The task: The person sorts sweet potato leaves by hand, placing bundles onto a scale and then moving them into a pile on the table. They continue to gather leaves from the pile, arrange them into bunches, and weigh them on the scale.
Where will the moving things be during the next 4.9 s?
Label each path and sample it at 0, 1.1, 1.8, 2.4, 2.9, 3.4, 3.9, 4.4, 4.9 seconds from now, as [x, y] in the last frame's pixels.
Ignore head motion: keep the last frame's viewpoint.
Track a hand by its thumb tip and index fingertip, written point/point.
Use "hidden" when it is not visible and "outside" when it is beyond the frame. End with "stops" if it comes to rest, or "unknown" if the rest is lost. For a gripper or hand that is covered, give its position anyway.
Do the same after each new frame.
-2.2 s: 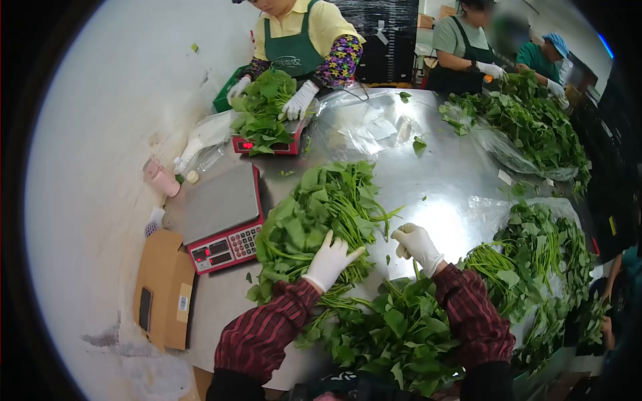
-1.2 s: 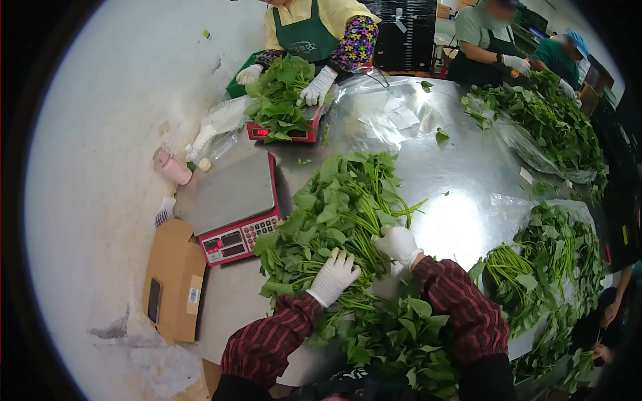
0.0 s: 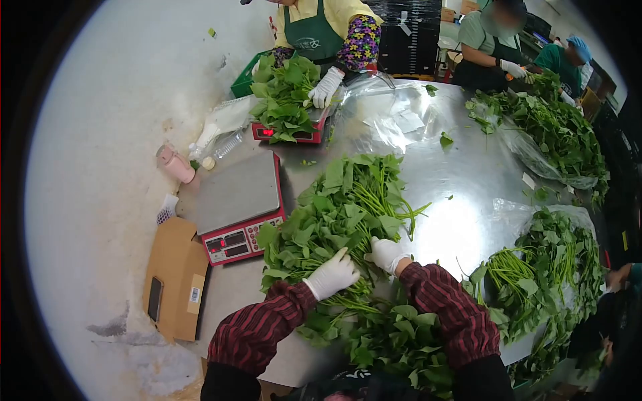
large bunch of sweet potato leaves: [313, 256] [309, 271] [256, 282] [235, 344] [186, 285] [192, 257] [133, 193] [207, 181] [200, 195]
left hand: [345, 277]/[350, 270] [308, 251]/[303, 235] [258, 250]/[254, 210] [201, 317]/[214, 291] [180, 309]/[182, 296] [181, 286]/[183, 274] [159, 191]/[162, 174] [235, 210]/[251, 175] [209, 187]/[219, 174]
right hand: [367, 255]/[375, 247] [331, 283]/[334, 254] [279, 253]/[286, 250] [192, 311]/[202, 277] [208, 297]/[226, 307] [288, 348]/[291, 355] [302, 353]/[303, 358] stops

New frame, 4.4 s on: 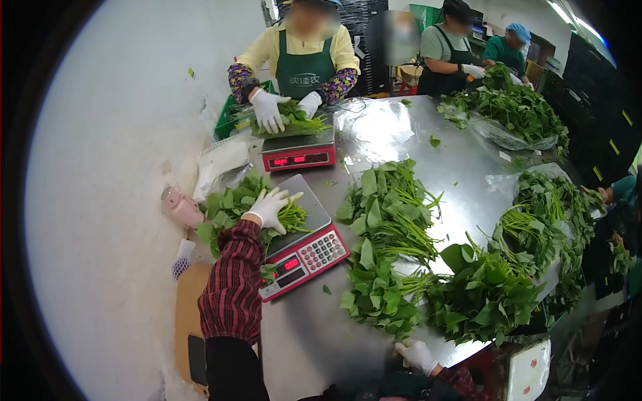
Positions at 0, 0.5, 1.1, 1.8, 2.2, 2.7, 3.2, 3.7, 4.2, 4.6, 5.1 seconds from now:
small sprig of sweet potato leaves: hidden hidden hidden hidden hidden hidden hidden [394, 233] [196, 163] hidden hidden
left hand: [283, 235]/[292, 197] [282, 202]/[287, 189] [274, 266]/[277, 261] [261, 257]/[260, 255] [277, 295]/[279, 289] [356, 326]/[368, 320] [409, 258]/[411, 252] [382, 216]/[387, 206] [245, 161]/[255, 138] [272, 206]/[272, 192] [309, 284]/[312, 277]
right hand: [397, 345]/[398, 354] [397, 345]/[397, 354] [405, 345]/[407, 354] [400, 347]/[401, 355] [398, 348]/[399, 356] [402, 344]/[406, 352] [413, 339]/[411, 346] [411, 331]/[412, 340] [405, 336]/[405, 345] [399, 340]/[399, 349] [395, 345]/[396, 353]

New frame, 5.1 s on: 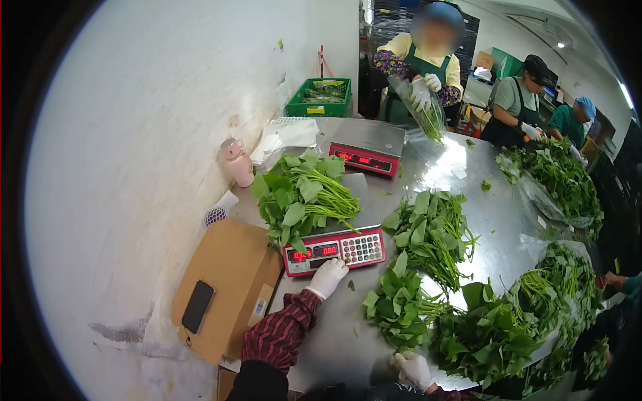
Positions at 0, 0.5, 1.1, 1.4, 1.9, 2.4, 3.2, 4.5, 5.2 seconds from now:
broad leaf with stalk: hidden hidden hidden hidden hidden hidden [410, 175] [420, 158] [477, 355]
left hand: [340, 274]/[345, 269] [346, 327]/[354, 314] [298, 168]/[301, 152] [298, 176]/[304, 154] [294, 180]/[299, 174] [294, 181]/[297, 176] [300, 184]/[303, 180] [297, 183]/[301, 175] [359, 364]/[367, 352]
right hand: [397, 356]/[394, 364] [393, 355]/[393, 362] [326, 199]/[339, 203] [305, 173]/[317, 170] [367, 158]/[359, 163] [380, 175]/[378, 168] [382, 170]/[377, 174] [408, 192]/[405, 201] [501, 360]/[507, 348]

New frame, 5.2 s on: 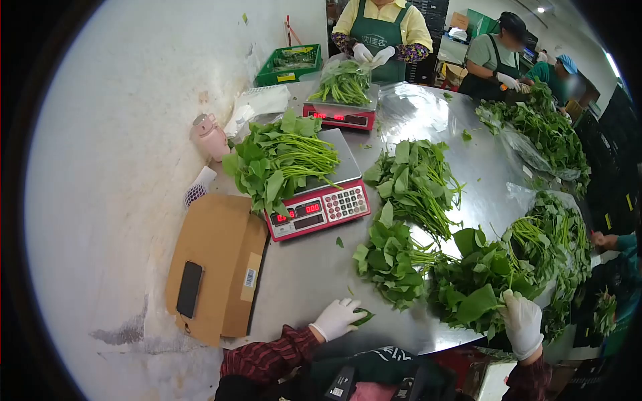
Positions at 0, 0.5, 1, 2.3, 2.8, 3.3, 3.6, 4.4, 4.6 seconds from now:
single leafy stem: hidden hidden hidden [428, 216] [450, 234] [398, 215] [395, 215] [418, 229] [423, 229]
broad leaf with stalk: [478, 303] [519, 322] hidden hidden hidden hidden hidden hidden hidden
left hand: [358, 324]/[364, 310] [267, 216]/[268, 215] [357, 266]/[363, 260] [400, 196]/[406, 188] [442, 245]/[456, 236] [353, 184]/[359, 177] [343, 180]/[351, 172] [403, 209]/[406, 198] [418, 223]/[422, 211]
right hand: [504, 307]/[508, 293] [539, 325]/[544, 315] [594, 321]/[604, 311] [487, 264]/[493, 258] [454, 253]/[459, 257] [590, 226]/[593, 223] [533, 235]/[533, 235] [424, 241]/[433, 243] [432, 250]/[436, 256]

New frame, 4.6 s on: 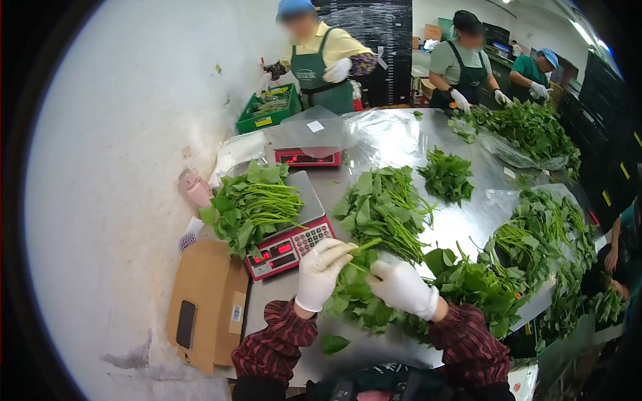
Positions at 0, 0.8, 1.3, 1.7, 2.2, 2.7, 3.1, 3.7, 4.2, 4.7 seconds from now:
bunch of sweet potato leaves: [363, 301] [363, 301] [363, 301] [363, 301] [362, 282] [328, 281] [378, 234] [370, 250] [370, 243] [348, 271]
left hand: [350, 258]/[352, 246] [274, 209]/[282, 196] [354, 348]/[353, 339] [406, 341]/[411, 329] [398, 299]/[406, 270] [363, 279]/[367, 276] [404, 247]/[423, 240] [392, 269]/[402, 257] [402, 257]/[417, 255] [352, 261]/[349, 243]
right hand: [368, 281]/[375, 286] [562, 286]/[560, 294] [545, 280]/[544, 270] [409, 334]/[406, 334] [409, 344]/[415, 343] [406, 343]/[412, 344] [404, 344]/[411, 345] [401, 343]/[407, 344] [401, 343]/[407, 344] [405, 339]/[411, 340]

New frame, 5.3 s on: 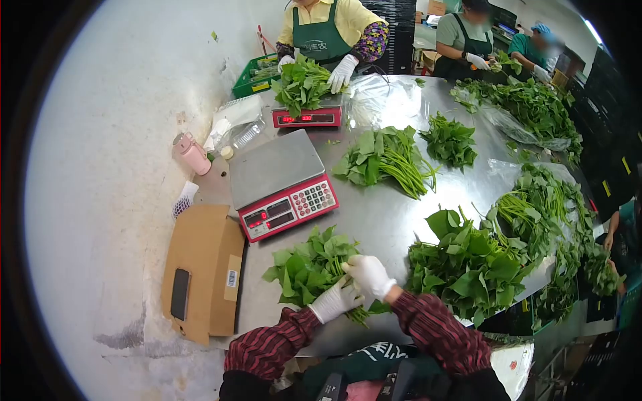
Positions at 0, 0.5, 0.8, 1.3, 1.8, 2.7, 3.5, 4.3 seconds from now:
broad green leaf: hidden hidden hidden [395, 281] [533, 221] hidden hidden hidden
left hand: [353, 302]/[360, 296] [352, 303]/[364, 296] [353, 302]/[360, 295] [353, 301]/[365, 295] [323, 266]/[336, 253] unknown
right hand: [344, 264]/[351, 269] [336, 265]/[344, 265] [347, 259]/[354, 262] [385, 284]/[384, 291] [533, 249]/[535, 243] [430, 260]/[428, 263] [378, 264]/[380, 256] [372, 269]/[378, 282]

